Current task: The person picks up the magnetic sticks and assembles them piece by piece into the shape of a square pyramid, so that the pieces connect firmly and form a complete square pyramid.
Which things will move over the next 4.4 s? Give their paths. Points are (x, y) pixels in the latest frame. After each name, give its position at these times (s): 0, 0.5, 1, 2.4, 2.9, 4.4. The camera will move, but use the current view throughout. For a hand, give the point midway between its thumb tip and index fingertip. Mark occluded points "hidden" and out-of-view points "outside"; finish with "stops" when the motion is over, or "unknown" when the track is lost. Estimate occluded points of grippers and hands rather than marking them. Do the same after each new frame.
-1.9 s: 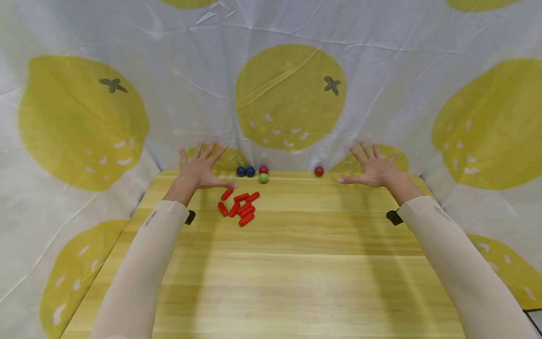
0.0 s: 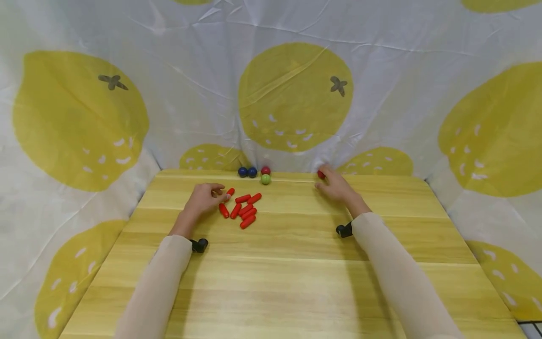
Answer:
red magnetic ball: (321, 173) (325, 183) (326, 197) (304, 213) (306, 216) (309, 216)
red magnetic stick: (229, 194) (230, 193) (237, 193) (291, 213) (293, 216) (295, 216)
left hand: (221, 192) (223, 194) (232, 194) (285, 214) (287, 216) (265, 184)
right hand: (313, 175) (316, 183) (318, 196) (296, 212) (291, 217) (295, 218)

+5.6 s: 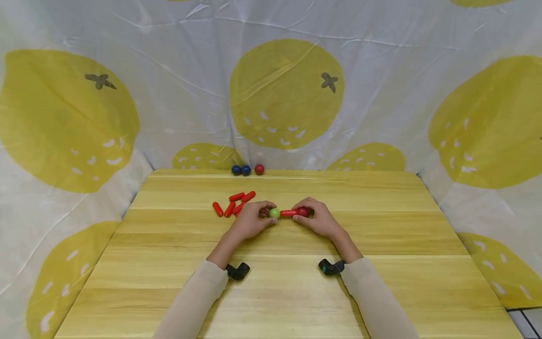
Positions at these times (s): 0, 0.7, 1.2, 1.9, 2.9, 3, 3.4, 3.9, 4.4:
red magnetic ball: (302, 213) hidden hidden (313, 234) (303, 237) stops
green magnetic ball: (274, 214) (283, 209) (292, 210) (298, 209) stops
red magnetic stick: (288, 213) (293, 215) (300, 217) (307, 224) (302, 223) stops
red magnetic stick: hidden hidden (244, 218) (252, 224) (280, 209) (282, 210) (286, 210) stops
left hand: (272, 215) (268, 213) (246, 217) (248, 226) (276, 211) (277, 211) (281, 212) (281, 213) (255, 187)

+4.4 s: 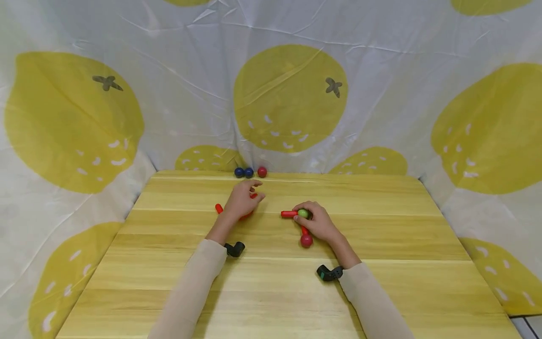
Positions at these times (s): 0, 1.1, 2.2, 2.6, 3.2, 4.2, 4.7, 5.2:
red magnetic ball: (307, 241) (306, 241) (306, 241) (307, 243) (301, 247) (285, 242) stops
green magnetic ball: (303, 214) (304, 214) (303, 214) (304, 216) (311, 220) (315, 238) stops
blue magnetic ball: (239, 172) (236, 179) (275, 214) (276, 216) (285, 212) (308, 212) stops
red magnetic stick: (305, 230) (304, 230) (305, 230) (305, 233) (306, 234) (300, 240) stops
red magnetic stick: (289, 214) (289, 214) (289, 214) (290, 216) (297, 216) (311, 226) stops
left hand: (258, 189) (234, 178) (272, 217) (273, 217) (263, 207) (241, 180) (247, 200) (250, 196)
right hand: (288, 216) (289, 216) (289, 216) (286, 216) (293, 216) (299, 211) stops

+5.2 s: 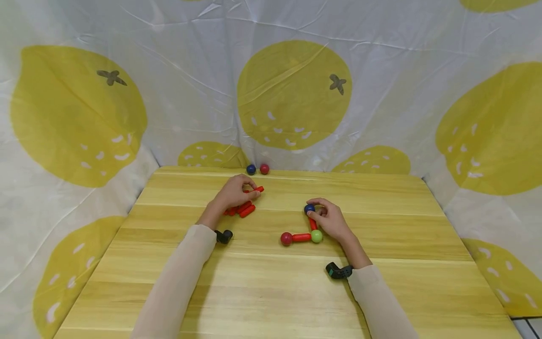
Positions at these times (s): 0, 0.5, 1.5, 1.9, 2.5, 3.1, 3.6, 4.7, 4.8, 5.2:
red magnetic ball: (286, 239) (286, 240) (275, 239) stops
green magnetic ball: (317, 236) (316, 238) (305, 240) stops
blue magnetic ball: (251, 169) (251, 169) (251, 169) (251, 169) (251, 169) (250, 174) (256, 181) (277, 213) stops
red magnetic stick: (302, 237) (301, 238) (290, 240) stops
red magnetic stick: (313, 224) (313, 225) (303, 226) stops
red magnetic stick: (257, 190) (267, 200) (289, 213) stops
left hand: (252, 193) (263, 202) (282, 214) (282, 212) (253, 177) (249, 174) (254, 182) (273, 214) (274, 214) (249, 198)
right hand: (303, 208) (302, 209) (294, 211) (288, 214) stops

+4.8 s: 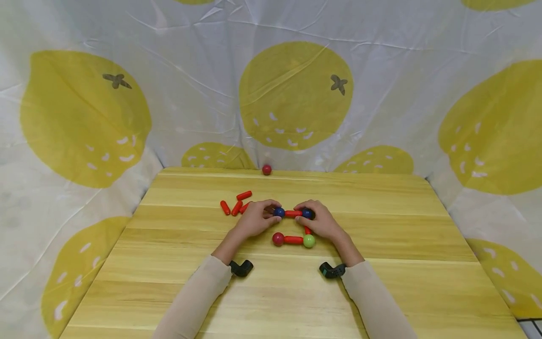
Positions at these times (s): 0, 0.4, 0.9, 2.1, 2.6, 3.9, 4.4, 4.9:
red magnetic stick: (225, 207) (225, 207) (225, 207) (277, 222) (279, 223) (278, 220) stops
red magnetic stick: (237, 208) (237, 208) (237, 208) (237, 208) (237, 208) (236, 208) (233, 204) (261, 208)
left hand: (276, 214) (252, 199) (218, 203) (271, 220) (273, 221) (233, 202) (225, 204) (255, 210)

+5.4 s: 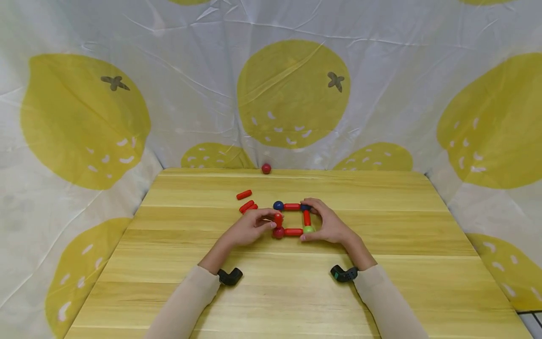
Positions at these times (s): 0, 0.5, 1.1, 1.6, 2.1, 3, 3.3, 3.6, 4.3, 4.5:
red magnetic ball: (279, 233) (280, 234) (296, 235) (304, 230) stops
green magnetic ball: (308, 230) (309, 226) (308, 212) (305, 205) stops
blue magnetic ball: (306, 206) (300, 202) (284, 201) (277, 202) stops
blue magnetic ball: (279, 206) (274, 207) (270, 221) (274, 227) stops
red magnetic stick: (294, 232) (295, 230) (303, 223) (304, 215) stops
red magnetic stick: (307, 218) (305, 214) (296, 206) (291, 204) stops
red magnetic stick: (292, 206) (287, 205) (278, 209) (276, 213) stops
red magnetic stick: (279, 213) (281, 220) (283, 227) (288, 229) stops
red magnetic stick: (279, 221) (280, 223) (295, 226) (302, 222) stops
red magnetic stick: (246, 206) (246, 206) (246, 206) (246, 206) (247, 205) (261, 226) (262, 226) (262, 226) (269, 217) (275, 218)
left hand: (273, 222) (272, 222) (268, 223) (269, 224) (240, 203) (246, 203) (258, 225) (258, 228) (265, 218) (270, 220)

